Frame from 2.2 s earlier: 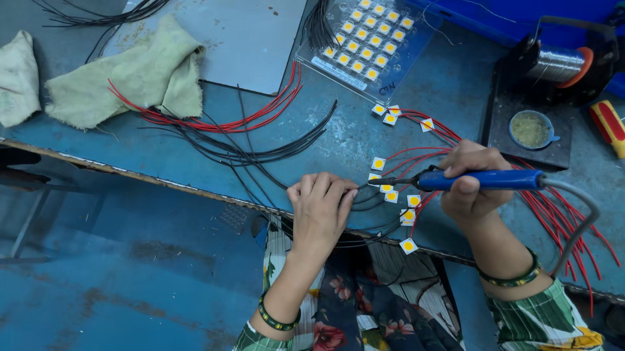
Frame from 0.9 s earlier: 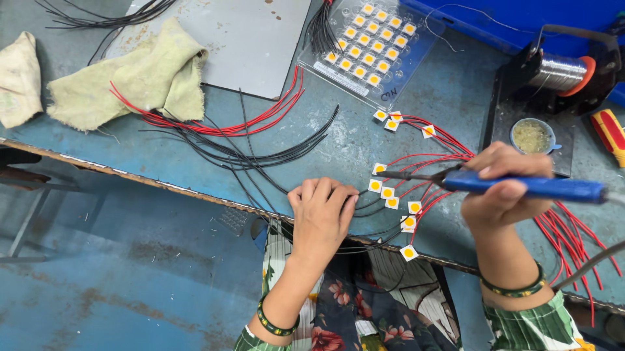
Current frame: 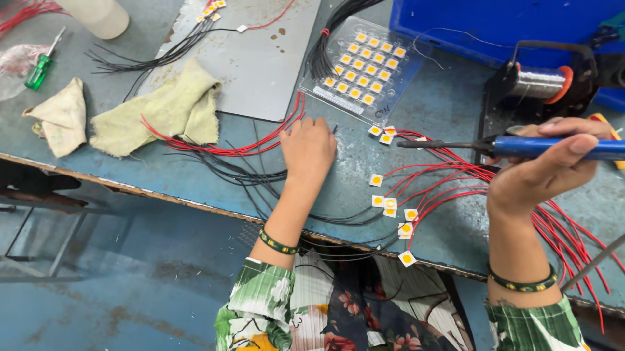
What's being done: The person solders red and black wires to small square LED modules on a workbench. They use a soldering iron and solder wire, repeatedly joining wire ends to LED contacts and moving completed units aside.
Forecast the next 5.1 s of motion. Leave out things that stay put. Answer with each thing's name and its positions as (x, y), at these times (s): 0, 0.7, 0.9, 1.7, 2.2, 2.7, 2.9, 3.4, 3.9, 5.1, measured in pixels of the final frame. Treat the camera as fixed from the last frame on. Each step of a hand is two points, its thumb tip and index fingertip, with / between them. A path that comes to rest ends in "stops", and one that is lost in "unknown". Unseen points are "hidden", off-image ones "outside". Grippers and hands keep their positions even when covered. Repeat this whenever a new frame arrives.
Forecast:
blue soldering iron: (522, 147) (487, 172) (491, 173) (496, 169) (493, 165) (499, 168) (484, 175) (466, 182) (456, 181) (451, 183)
thin black wire: hidden hidden hidden hidden (285, 171) (296, 186) (302, 204) (304, 198) hidden (305, 197)
left hand: (330, 133)/(323, 130) (360, 191)/(358, 185) (358, 189)/(355, 182) (317, 140)/(315, 126) (332, 140)/(323, 136) (342, 169)/(339, 164) (359, 196)/(357, 189) (361, 195)/(359, 188) unknown
right hand: (584, 146)/(551, 136) (514, 175)/(498, 158) (515, 177)/(502, 156) (524, 171)/(508, 153) (522, 165)/(505, 151) (527, 165)/(510, 154) (503, 176)/(495, 160) (473, 185)/(474, 167) (459, 182)/(463, 168) (447, 181)/(455, 169)

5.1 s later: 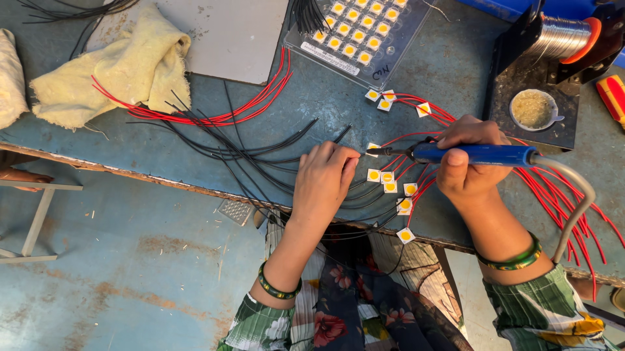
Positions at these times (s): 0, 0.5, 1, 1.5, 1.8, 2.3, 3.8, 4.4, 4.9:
blue soldering iron: (452, 154) (452, 146) (451, 145) (449, 142) (450, 135) (472, 128) (434, 138) (428, 141) (473, 128)
right hand: (450, 152)/(456, 138) (453, 143)/(455, 132) (454, 141)/(455, 131) (451, 133)/(452, 129) (452, 122)/(451, 125) (489, 116)/(479, 115) (421, 132)/(433, 128) (411, 134)/(427, 131) (480, 129)/(483, 112)

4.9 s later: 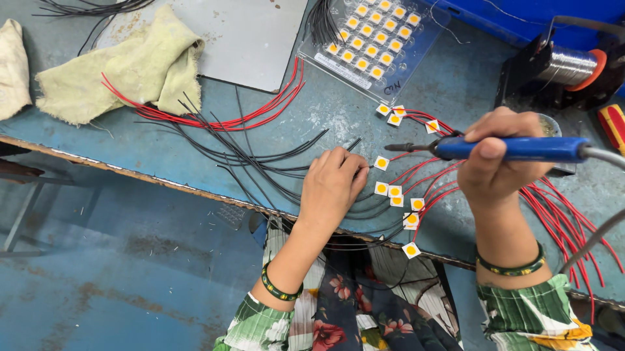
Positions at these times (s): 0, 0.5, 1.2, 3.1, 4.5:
blue soldering iron: (480, 148) (575, 145) (560, 168) (557, 153) hidden
bunch of LED modules with red and black wires: (405, 204) (405, 204) (394, 199) hidden outside
left hand: (365, 170)/(361, 166) (375, 183)/(369, 176) (365, 248)/(338, 190) unknown
right hand: (489, 150)/(490, 133) outside outside/(594, 170) (600, 141)/(564, 157) unknown

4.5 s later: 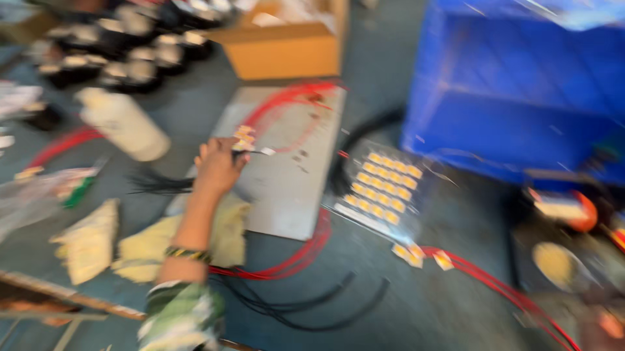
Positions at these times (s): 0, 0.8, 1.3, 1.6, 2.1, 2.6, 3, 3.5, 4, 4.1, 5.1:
blue soldering iron: hidden (567, 249) (562, 241) (570, 242) (574, 243) (576, 245) (577, 246) (573, 245) (583, 244) (579, 252) (598, 306)
bunch of LED modules with red and black wires: (243, 139) (258, 177) stops
square LED module with red wire: hidden outside (404, 324) (399, 266) (401, 291) stops
square LED module with red wire: hidden outside outside outside (432, 341) (420, 308) (416, 290) stops
square LED module with red wire: hidden outside outside outside hidden hidden hidden (423, 316) (414, 337) stops
thin black wire: hidden hidden hidden hidden hidden hidden hidden hidden hidden (282, 289) (336, 331)
left hand: (259, 155)/(245, 133) (400, 291)/(401, 272) (409, 331)/(397, 312) (394, 273)/(389, 263) (430, 340)/(427, 327) (410, 299)/(409, 292) (408, 291)/(412, 280) (415, 315)/(431, 299) (363, 295)/(359, 277) (347, 287)/(340, 275) (424, 340)/(421, 328)

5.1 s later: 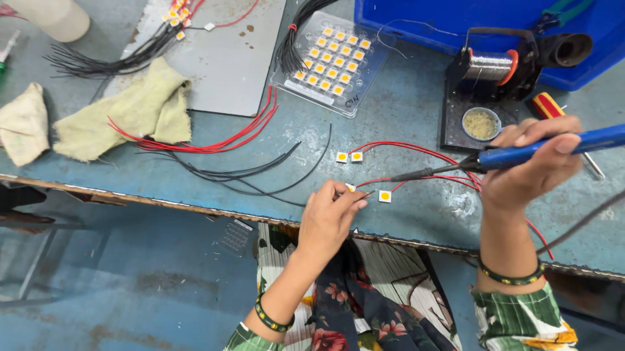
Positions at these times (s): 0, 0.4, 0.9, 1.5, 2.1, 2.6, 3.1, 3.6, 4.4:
blue soldering iron: (503, 158) (492, 178) (483, 205) (476, 209) (471, 209) (469, 208) (480, 206) (486, 191) (480, 181)
thin black wire: (288, 202) (299, 216) (289, 225) (292, 224) (292, 224) stops
left hand: (363, 204)/(362, 195) (372, 218)/(369, 211) (374, 222)/(368, 217) (374, 222)/(369, 216) (375, 222)/(370, 217) (376, 221)/(371, 218) (376, 221)/(370, 219) (368, 216)/(359, 206) (319, 168)/(310, 161)
right hand: (575, 143)/(531, 144) (511, 181)/(498, 158) (507, 223)/(488, 190) (488, 227)/(471, 196) (481, 226)/(465, 195) (476, 224)/(460, 197) (507, 225)/(493, 187) (516, 191)/(505, 183) (507, 188)/(494, 164)

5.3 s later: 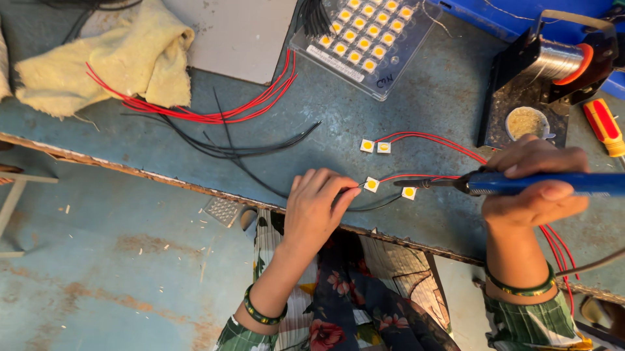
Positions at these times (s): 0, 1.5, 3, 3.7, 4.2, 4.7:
blue soldering iron: (510, 183) (469, 199) (478, 194) (472, 194) (465, 194) (477, 190)
right hand: (555, 195)/(531, 165) (502, 215)/(486, 184) (516, 185)/(505, 182) (501, 190)/(495, 178) (494, 200)/(484, 177) (519, 195)/(502, 183)

